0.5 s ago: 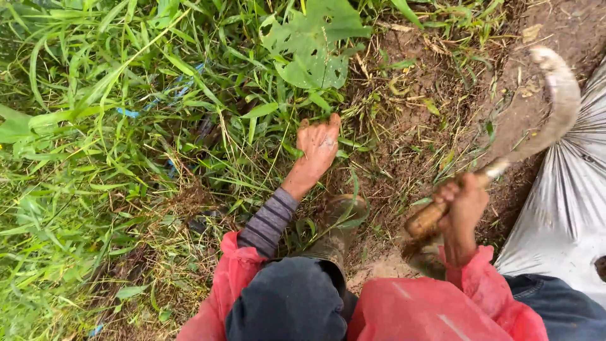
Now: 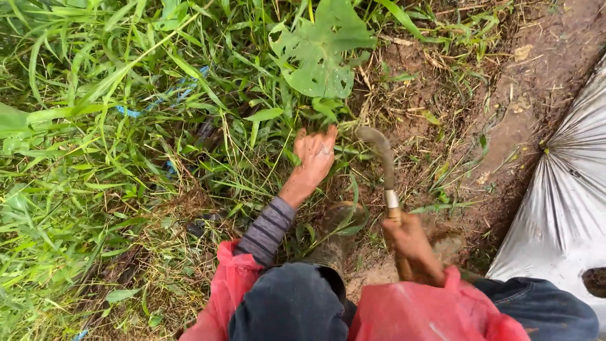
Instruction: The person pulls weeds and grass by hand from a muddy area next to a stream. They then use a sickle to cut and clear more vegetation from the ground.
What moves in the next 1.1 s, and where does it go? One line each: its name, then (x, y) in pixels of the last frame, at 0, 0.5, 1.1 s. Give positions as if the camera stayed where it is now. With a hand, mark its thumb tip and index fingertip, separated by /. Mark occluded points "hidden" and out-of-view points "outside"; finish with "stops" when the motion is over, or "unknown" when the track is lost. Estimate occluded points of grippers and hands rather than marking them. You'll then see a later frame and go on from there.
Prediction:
curved sickle with wooden handle: (390, 188) (459, 150) (404, 181)
left hand: (322, 146)/(329, 127) (319, 160)/(318, 150) (295, 159)/(314, 134)
right hand: (388, 218)/(389, 226) (413, 182)/(412, 187) (395, 210)/(396, 215)

